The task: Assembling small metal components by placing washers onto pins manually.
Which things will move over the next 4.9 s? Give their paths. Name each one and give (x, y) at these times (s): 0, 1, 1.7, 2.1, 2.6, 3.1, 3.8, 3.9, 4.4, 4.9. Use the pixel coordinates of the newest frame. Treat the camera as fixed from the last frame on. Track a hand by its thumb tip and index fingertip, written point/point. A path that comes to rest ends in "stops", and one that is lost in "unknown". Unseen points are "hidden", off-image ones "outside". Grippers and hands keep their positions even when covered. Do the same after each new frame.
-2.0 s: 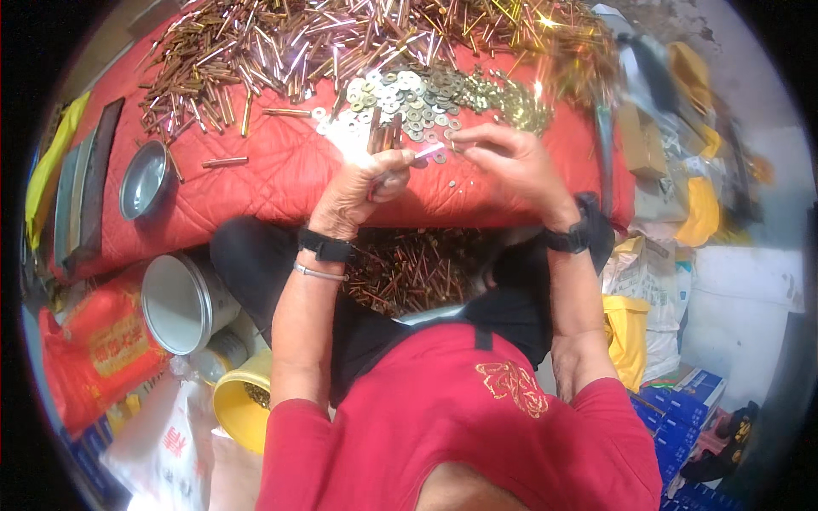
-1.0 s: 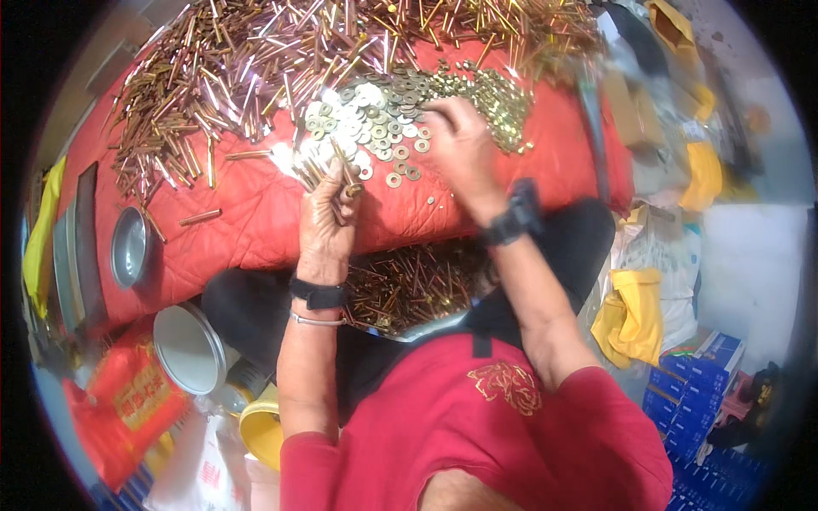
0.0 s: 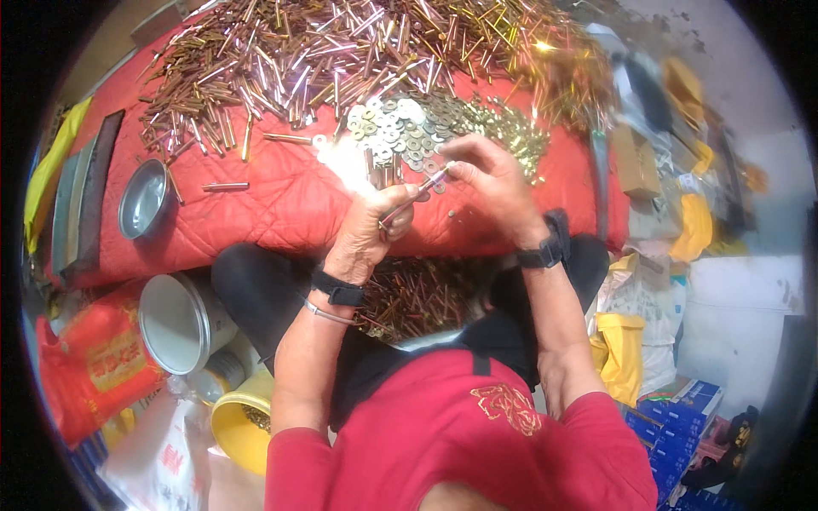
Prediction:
bunch of copper tubes: (383, 170) (390, 170) (392, 174) (395, 179) (405, 189) (366, 170) (370, 173) (371, 171) (365, 171) (361, 173)
copper tube with pin: (415, 193) (423, 192) (421, 199) (424, 204) (421, 261) hidden hidden hidden hidden hidden
brass pin: hidden hidden hidden hidden hidden hidden (479, 170) (476, 170) (457, 163) (445, 170)
left hand: (411, 189)/(419, 195) (419, 187)/(420, 189) (420, 192)/(414, 191) (421, 195)/(420, 199) (431, 203)/(419, 193) (381, 172)/(390, 169) (387, 171)/(393, 167) (389, 169)/(393, 166) stops
right hand: (450, 161)/(445, 159) (456, 158)/(455, 122) (449, 165)/(446, 141) (445, 168)/(437, 148) (457, 120)/(448, 116) (438, 72)/(435, 66) (495, 181)/(494, 167) (484, 180)/(483, 167) (468, 166)/(466, 161) (455, 175)/(450, 163)

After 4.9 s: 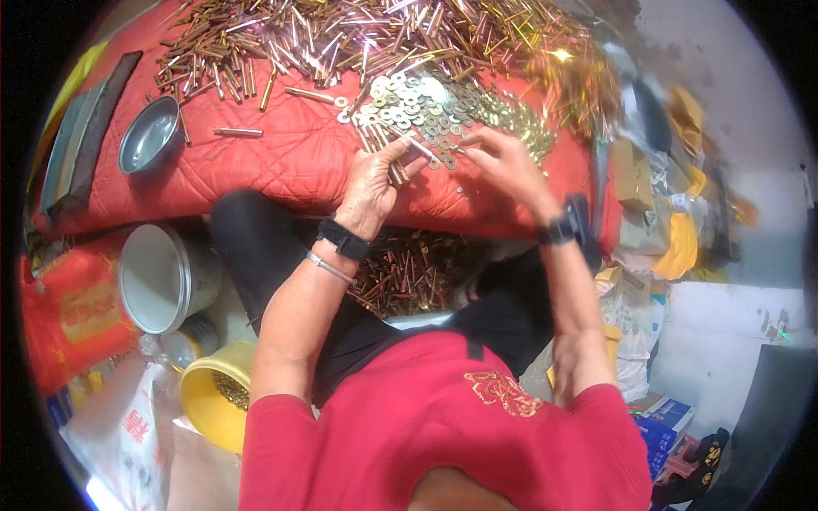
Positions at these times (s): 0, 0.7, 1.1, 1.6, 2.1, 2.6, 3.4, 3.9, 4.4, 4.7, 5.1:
bunch of copper tubes: (376, 139) (390, 153) (379, 146) (406, 146) (408, 142) (419, 149) stops
copper tube: (414, 144) (411, 147) (408, 152) (437, 162) (442, 159) (452, 172) (456, 179) (453, 176) stops
left hand: (404, 139)/(405, 132) (416, 157)/(409, 145) (404, 144)/(411, 152) (432, 155)/(434, 170) (438, 154)/(438, 169) (449, 167)/(443, 178) (453, 176)/(447, 187) (450, 171)/(444, 183) stops
right hand: (468, 153)/(463, 142) (431, 119)/(426, 117) (483, 127)/(497, 124) (471, 145)/(464, 133) (482, 142)/(477, 133) (480, 157)/(479, 162) (479, 167)/(480, 170) (479, 162)/(477, 164) (481, 152)/(477, 132) stops

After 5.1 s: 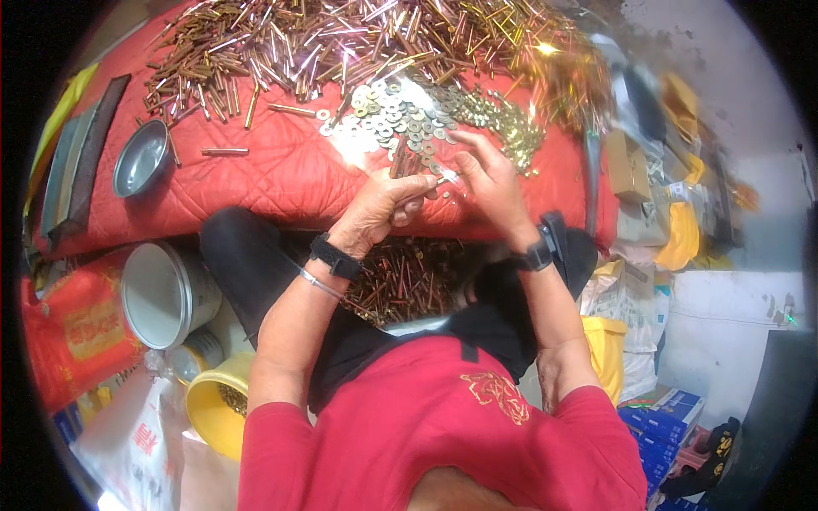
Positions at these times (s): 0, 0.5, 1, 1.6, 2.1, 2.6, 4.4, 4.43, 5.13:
bunch of copper tubes: (405, 161) (400, 162) (400, 164) (416, 184) (371, 151) (377, 157) (373, 143) (375, 141) (381, 146)
copper tube: (433, 185) (432, 183) (432, 183) (432, 251) hidden hidden hidden hidden hidden
copper tube: hidden hidden hidden hidden hidden hidden (410, 153) (411, 152) (424, 162)
brass pin: hidden hidden hidden hidden hidden (473, 75) (429, 159) (429, 158) (450, 161)
left hand: (431, 176)/(429, 185) (427, 175)/(423, 183) (426, 177)/(421, 188) (442, 200)/(425, 216) (389, 145)/(395, 161) (383, 149)/(398, 152) (392, 149)/(394, 153) (391, 149)/(393, 153) (403, 161)/(401, 163)
right hand: (460, 154)/(457, 131) (451, 161)/(453, 134) (453, 163)/(441, 140) (458, 159)/(444, 156) (445, 42)/(465, 38) (479, 86)/(485, 83) (440, 166)/(444, 158) (440, 165)/(443, 157) (459, 171)/(449, 156)

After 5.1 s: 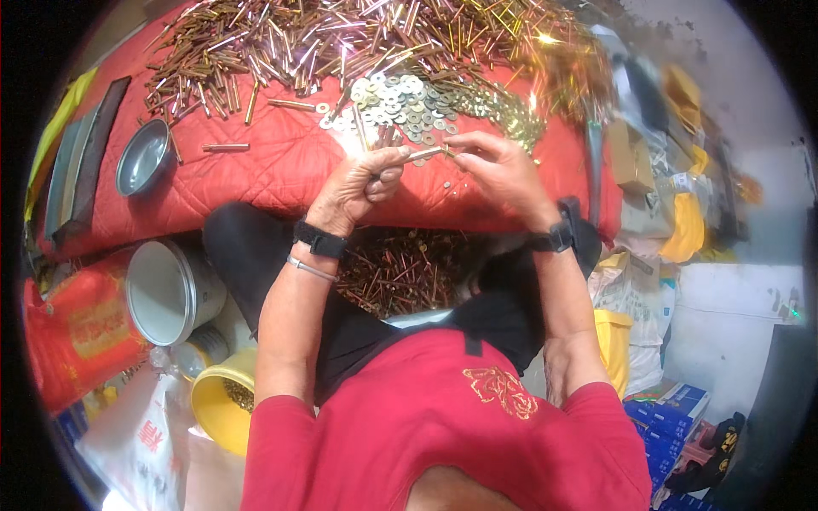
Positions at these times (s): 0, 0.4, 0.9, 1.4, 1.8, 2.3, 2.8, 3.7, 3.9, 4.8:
bunch of copper tubes: (380, 138) (389, 148) (368, 138) (345, 137) (373, 136) (398, 144) (397, 143) (397, 143) (393, 142) (398, 148)
copper tube: (423, 153) (412, 174) (401, 155) (375, 156) (401, 157) (423, 165) (424, 165) (424, 168) (422, 163) (429, 167)
left hand: (402, 152)/(400, 155) (396, 139)/(415, 156) (371, 129)/(380, 133) (370, 135)/(384, 137) (403, 141)/(411, 149) (424, 154)/(425, 161) (423, 156)/(422, 165) (423, 156)/(423, 165) (420, 154)/(421, 164) (425, 161)/(425, 171)
right hand: (458, 161)/(448, 146) (449, 182)/(440, 178) (415, 120)/(412, 118) (502, 138)/(502, 134) (459, 130)/(455, 124) (447, 141)/(435, 130) (447, 140)/(449, 146) (443, 148)/(449, 147) (443, 150)/(449, 148) (446, 142)/(444, 117)

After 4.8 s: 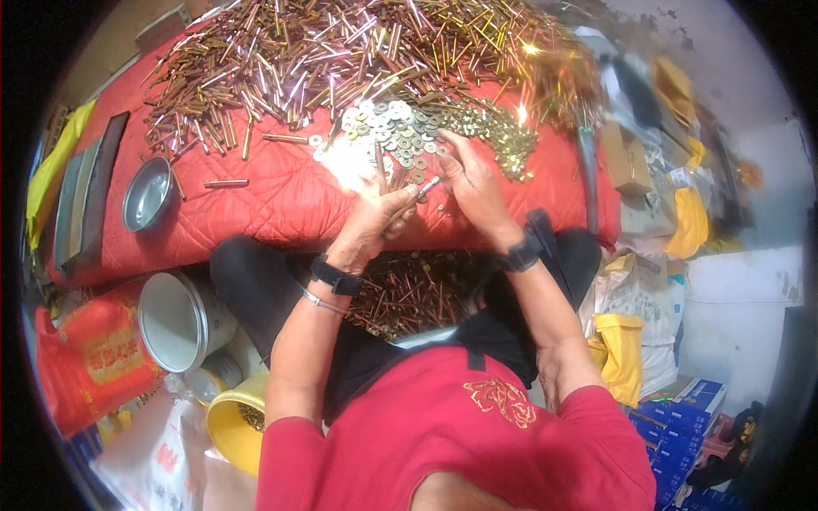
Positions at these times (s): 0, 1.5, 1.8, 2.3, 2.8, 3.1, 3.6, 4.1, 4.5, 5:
bunch of copper tubes: (389, 175) (339, 170) (337, 169) (336, 170) (345, 168) (339, 170) (332, 169) (369, 184) (337, 170) (370, 169)
copper tube: hidden (377, 174) (375, 173) (376, 173) (385, 173) (384, 168) (382, 167) (371, 180) (362, 190) (393, 185)
brass pin: hidden (439, 161) (436, 181) (429, 185) (435, 187) (418, 176) (408, 172) hidden hidden hidden
left hand: (416, 186)/(417, 195) (363, 162)/(370, 159) (358, 161)/(366, 158) (361, 161)/(368, 159) (367, 162)/(372, 156) (367, 163)/(370, 154) (359, 163)/(365, 155) (387, 175)/(386, 171) (356, 168)/(375, 171) (390, 172)/(401, 182)
right hand: (435, 165)/(432, 140) (468, 168)/(454, 156) (452, 184)/(453, 179) (442, 190)/(444, 187) (442, 185)/(439, 180) (432, 181)/(425, 170) (419, 179)/(410, 169) (401, 147)/(405, 138) (460, 136)/(468, 131) (454, 148)/(456, 143)

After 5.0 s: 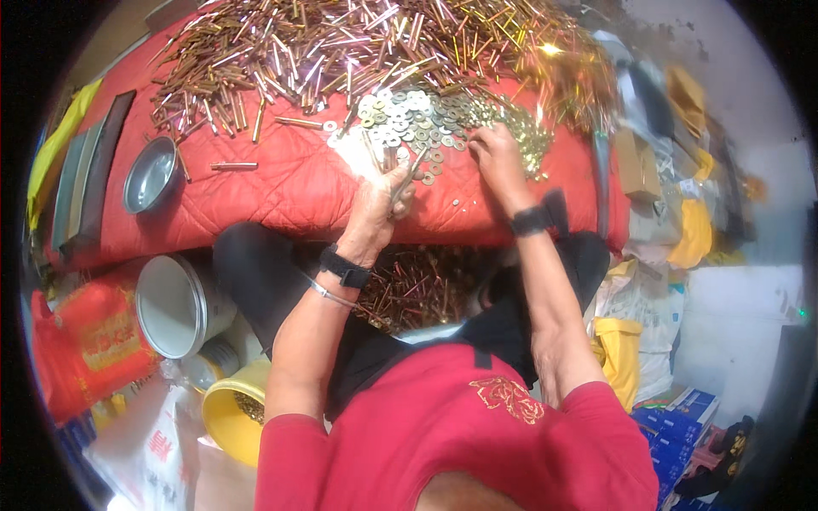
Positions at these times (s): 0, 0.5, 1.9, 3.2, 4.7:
bunch of copper tubes: (385, 160) (400, 160) (369, 159) (413, 166) (412, 166)
copper tube: (408, 178) (425, 182) (391, 175) (437, 192) (436, 190)
left hand: (405, 164)/(415, 174) (423, 170)/(430, 183) (388, 161)/(403, 172) (434, 183)/(439, 198) (434, 182)/(436, 198)
right hand: (470, 143)/(472, 138) (453, 161)/(444, 145) (465, 141)/(466, 136) (465, 171)/(464, 173) (458, 166)/(457, 137)

